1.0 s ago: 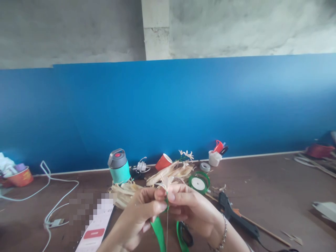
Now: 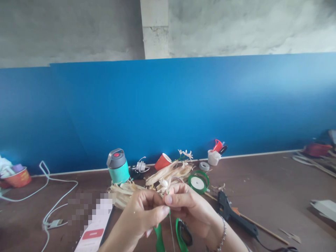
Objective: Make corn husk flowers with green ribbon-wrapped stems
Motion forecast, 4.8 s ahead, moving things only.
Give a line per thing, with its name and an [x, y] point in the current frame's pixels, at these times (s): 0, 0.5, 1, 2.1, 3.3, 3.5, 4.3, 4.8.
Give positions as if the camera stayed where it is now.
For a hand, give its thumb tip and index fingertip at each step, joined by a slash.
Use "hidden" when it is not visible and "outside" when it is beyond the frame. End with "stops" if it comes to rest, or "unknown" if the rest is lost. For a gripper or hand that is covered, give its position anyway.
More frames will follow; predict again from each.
corn husk flower on wire stem: [166, 188] [165, 187] [168, 191] [165, 185] [173, 175] [172, 177] [163, 174] [162, 174]
green satin ribbon strip: [159, 235] [158, 234] [159, 236] [162, 231] [173, 222] [181, 218] [178, 230] [178, 230]
left hand: [169, 207]/[162, 215] [170, 205]/[163, 213] [169, 216]/[161, 214] [166, 201]/[162, 204] [168, 192]/[167, 191] [169, 191]/[167, 197] [163, 187]/[161, 193] [162, 186]/[160, 194]
right hand: [164, 200]/[172, 205] [167, 200]/[164, 204] [169, 206]/[166, 209] [165, 193]/[169, 197] [170, 181]/[174, 188] [169, 184]/[173, 189] [163, 187]/[166, 189] [164, 184]/[165, 188]

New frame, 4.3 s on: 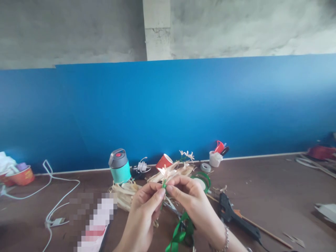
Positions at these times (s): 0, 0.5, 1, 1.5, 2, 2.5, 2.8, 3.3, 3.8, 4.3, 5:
corn husk flower on wire stem: [165, 174] [164, 174] [170, 179] [171, 180] [170, 177] [170, 177] [169, 178] [166, 177] [162, 177] [171, 186] [172, 186]
green satin ribbon strip: [180, 231] [180, 231] [175, 218] [183, 224] [183, 222] [184, 229] [183, 230] [183, 231] [183, 229] [171, 221] [183, 226]
left hand: [165, 187]/[163, 193] [164, 187]/[161, 195] [167, 191]/[160, 201] [166, 190]/[162, 196] [163, 188]/[163, 194] [163, 187]/[163, 193] [163, 185]/[163, 194] [166, 187]/[164, 188] [161, 185]/[160, 189] [166, 196]/[159, 199] [170, 192]/[168, 197]
right hand: [165, 187]/[168, 189] [166, 185]/[167, 188] [171, 187]/[169, 191] [166, 191]/[168, 193] [165, 189]/[166, 190] [167, 187]/[167, 191] [168, 187]/[167, 189] [164, 189]/[164, 195] [159, 194]/[164, 195] [168, 193]/[166, 190] [167, 190]/[171, 195]

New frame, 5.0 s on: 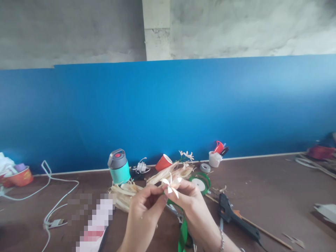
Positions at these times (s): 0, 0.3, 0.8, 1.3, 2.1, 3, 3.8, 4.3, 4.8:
corn husk flower on wire stem: [171, 186] [171, 184] [170, 183] [171, 181] [165, 177] [170, 182] [158, 168] [153, 170] [153, 166]
green satin ribbon strip: [183, 228] [183, 229] [184, 223] [183, 226] [181, 228] [187, 221] [178, 220] [161, 208] [166, 202]
left hand: [170, 193]/[167, 197] [170, 194]/[167, 200] [169, 193]/[164, 203] [167, 194]/[167, 200] [164, 189]/[162, 197] [169, 191]/[163, 200] [154, 179]/[154, 186] [148, 180]/[148, 188] [152, 179]/[152, 185]
right hand: [167, 191]/[170, 196] [165, 189]/[171, 194] [169, 189]/[169, 194] [167, 188]/[166, 187] [163, 190]/[165, 189] [169, 185]/[167, 194] [163, 183]/[165, 196] [149, 205]/[151, 209] [165, 172]/[166, 176]

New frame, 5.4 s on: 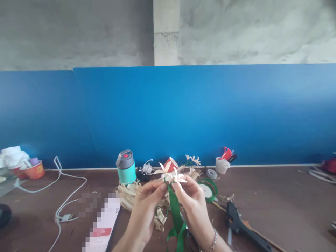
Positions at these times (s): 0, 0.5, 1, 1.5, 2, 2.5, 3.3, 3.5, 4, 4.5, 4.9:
corn husk flower on wire stem: [166, 172] [169, 175] [170, 176] [166, 172] [164, 170] [172, 175] [174, 180] [173, 179] [173, 179] [177, 179] [178, 180]
green satin ribbon strip: [176, 210] [180, 213] [180, 212] [180, 209] [177, 207] [185, 224] [188, 225] [188, 223] stops
corn husk flower with short stem: [178, 178] [181, 178] [184, 178] [188, 174] hidden hidden hidden hidden hidden hidden hidden
left hand: [167, 184]/[167, 185] [169, 188]/[170, 189] [169, 190]/[169, 190] [166, 187]/[165, 187] [165, 182]/[165, 187] [171, 187]/[170, 191] [176, 195]/[171, 201] [173, 193]/[171, 201] [173, 195]/[173, 202] [174, 193]/[169, 198] [176, 196]/[169, 204]
right hand: [173, 182]/[174, 187] [175, 181]/[177, 187] [178, 181]/[177, 187] [182, 177]/[182, 182] [168, 184]/[175, 196] [168, 185]/[166, 186] [174, 185]/[176, 193] [172, 184]/[175, 192] [173, 186]/[173, 189] [173, 186]/[171, 188] [172, 185]/[169, 186]

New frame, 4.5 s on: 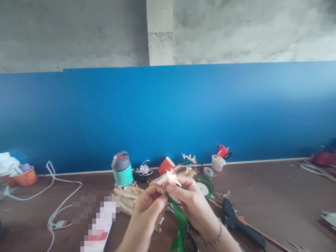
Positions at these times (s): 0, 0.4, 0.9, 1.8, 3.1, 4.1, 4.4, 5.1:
green satin ribbon strip: [181, 221] [180, 221] [174, 223] [176, 222] [179, 226] [179, 221] [178, 222] [179, 218]
left hand: [169, 193]/[164, 198] [170, 196]/[164, 204] [165, 197]/[166, 202] [168, 198]/[167, 205] [165, 196]/[164, 197] [167, 192]/[166, 199] [162, 196]/[165, 198] [165, 193]/[163, 199]

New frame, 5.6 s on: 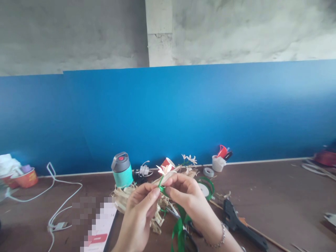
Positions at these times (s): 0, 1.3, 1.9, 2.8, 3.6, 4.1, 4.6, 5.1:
corn husk flower on wire stem: [165, 173] [172, 180] [170, 176] [170, 175] [171, 177] [167, 174] [168, 174] [171, 180]
green satin ribbon strip: [180, 221] [172, 220] [179, 218] [179, 221] stops
left hand: [159, 188]/[158, 194] [162, 200]/[168, 200] [164, 195]/[162, 206] [165, 192]/[163, 203] [169, 197]/[164, 207] [165, 195]/[160, 204] [161, 188]/[160, 196] [168, 194]/[162, 203]
right hand: [164, 187]/[166, 188] [164, 186]/[169, 194] [162, 188]/[165, 190] [165, 184]/[167, 190] [165, 185]/[169, 194] [162, 189]/[159, 185] [161, 189]/[159, 189] [167, 186]/[166, 189]

